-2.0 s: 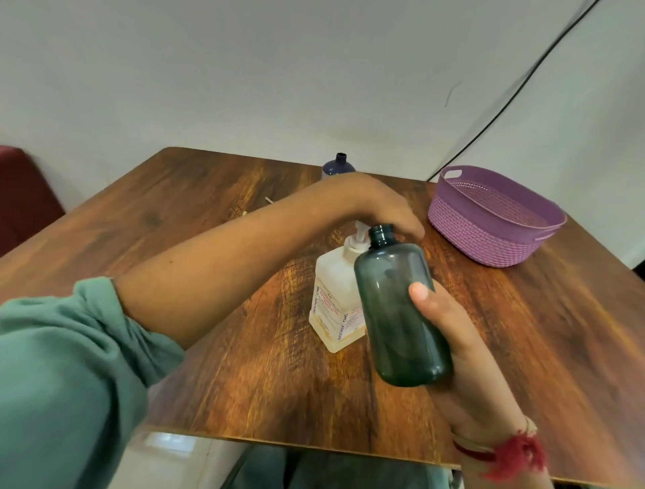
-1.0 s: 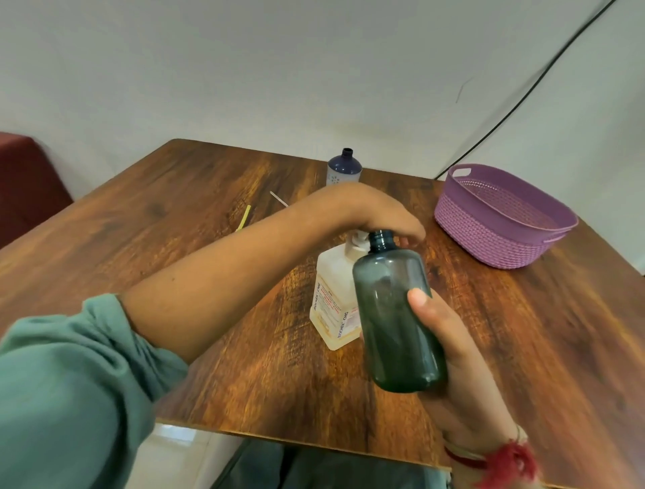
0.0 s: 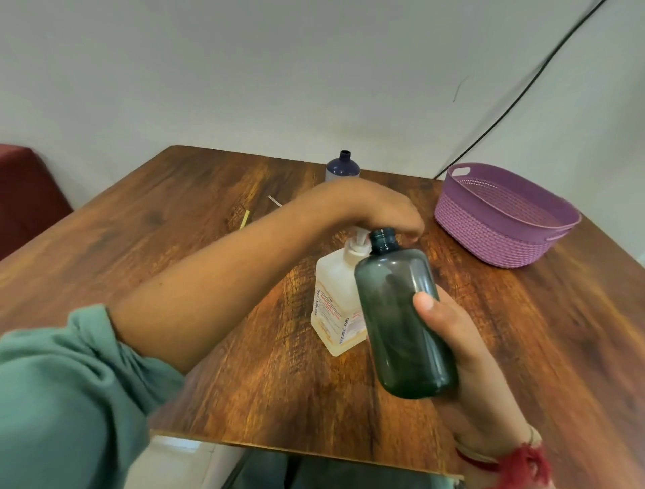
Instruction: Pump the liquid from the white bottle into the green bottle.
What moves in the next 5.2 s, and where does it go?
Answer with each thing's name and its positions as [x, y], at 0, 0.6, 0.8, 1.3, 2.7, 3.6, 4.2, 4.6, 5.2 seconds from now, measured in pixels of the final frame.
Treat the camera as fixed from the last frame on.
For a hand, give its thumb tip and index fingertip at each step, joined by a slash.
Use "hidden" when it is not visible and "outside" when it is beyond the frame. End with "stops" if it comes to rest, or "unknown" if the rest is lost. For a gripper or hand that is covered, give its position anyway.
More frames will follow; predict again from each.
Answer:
left hand: [415, 232]/[413, 240] [417, 242]/[409, 250] [426, 236]/[414, 247] [415, 238]/[408, 253] [415, 241]/[400, 247] [422, 240]/[410, 251] [420, 241]/[407, 251] [421, 235]/[408, 247] [425, 238]/[412, 253]
right hand: [421, 306]/[374, 280] [421, 312]/[374, 284] [425, 311]/[377, 279] [426, 317]/[373, 287] [433, 324]/[380, 289] [424, 316]/[373, 281] [430, 316]/[377, 282] [426, 318]/[373, 283] [420, 307]/[373, 278]

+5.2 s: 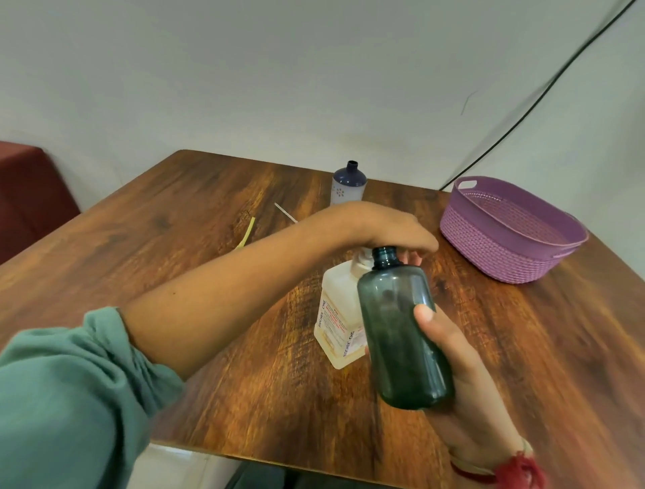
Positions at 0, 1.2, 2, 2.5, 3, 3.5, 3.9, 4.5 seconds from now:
left hand: [431, 253]/[418, 268] [436, 260]/[413, 273] [444, 268]/[421, 275] [430, 258]/[413, 265] stops
right hand: [429, 327]/[380, 294] [431, 335]/[380, 300] [430, 324]/[379, 294] [436, 339]/[382, 306] [441, 340]/[386, 305] [443, 339]/[388, 302] [437, 336]/[381, 299] [430, 328]/[378, 296]

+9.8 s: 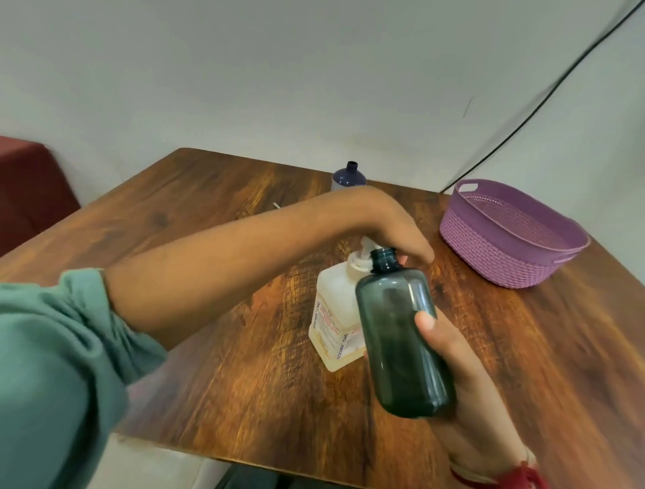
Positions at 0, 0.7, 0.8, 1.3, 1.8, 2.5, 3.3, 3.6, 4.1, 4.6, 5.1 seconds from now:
left hand: [426, 259]/[405, 268] [430, 251]/[408, 263] [431, 251]/[405, 258] [433, 249]/[415, 265] [424, 262]/[408, 274] [427, 257]/[410, 270] [430, 257]/[407, 274] [436, 255]/[411, 263] [434, 255]/[415, 266] [430, 248]/[416, 259] [433, 250]/[419, 261]
right hand: [428, 334]/[375, 300] [425, 340]/[371, 303] [436, 340]/[378, 299] [429, 335]/[373, 305] [429, 349]/[372, 314] [444, 353]/[383, 314] [431, 343]/[376, 301] [432, 336]/[381, 298] [417, 335]/[374, 294] [418, 333]/[374, 295] [421, 331]/[375, 290]

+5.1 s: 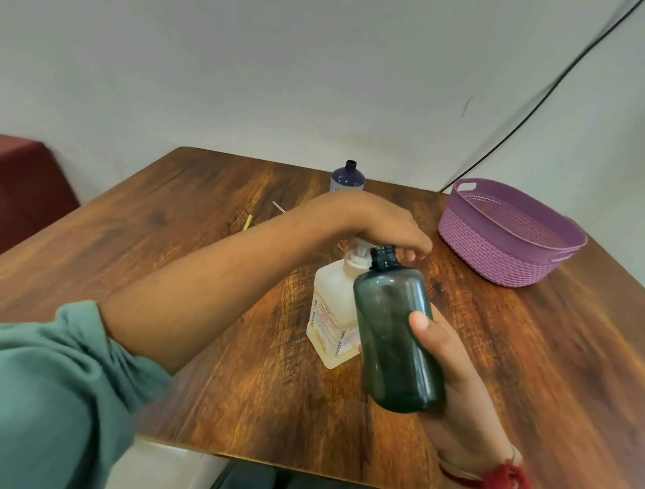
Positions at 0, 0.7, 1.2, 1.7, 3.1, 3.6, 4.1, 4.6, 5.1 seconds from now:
left hand: [430, 249]/[417, 260] [427, 252]/[414, 263] [428, 250]/[413, 264] [424, 249]/[401, 264] [420, 244]/[403, 257] [418, 247]/[401, 263] [417, 256]/[399, 264] [420, 245]/[405, 260] [424, 247]/[410, 261]
right hand: [417, 327]/[372, 288] [413, 327]/[369, 287] [413, 320]/[371, 287] [420, 329]/[372, 287] [411, 335]/[364, 295] [411, 344]/[367, 297] [414, 334]/[369, 292] [418, 339]/[369, 289] [410, 329]/[366, 287]

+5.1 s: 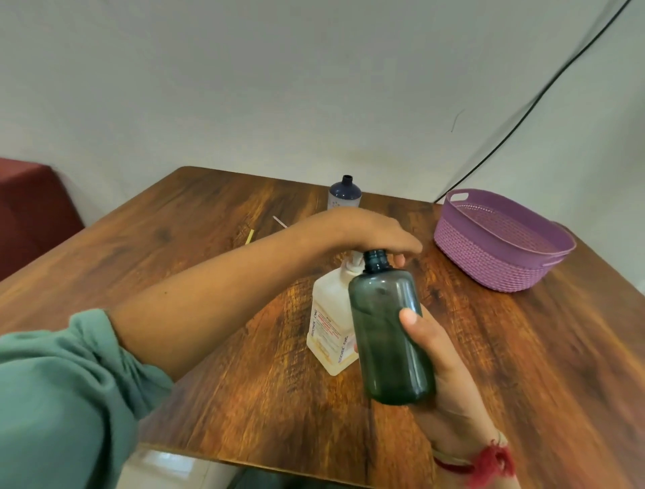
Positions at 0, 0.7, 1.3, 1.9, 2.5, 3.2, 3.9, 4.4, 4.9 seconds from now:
right hand: [404, 324]/[364, 291] [403, 329]/[364, 292] [400, 327]/[361, 294] [408, 331]/[365, 293] [400, 337]/[363, 300] [405, 329]/[366, 292] [406, 334]/[366, 298] [410, 336]/[368, 298] [400, 331]/[362, 297]

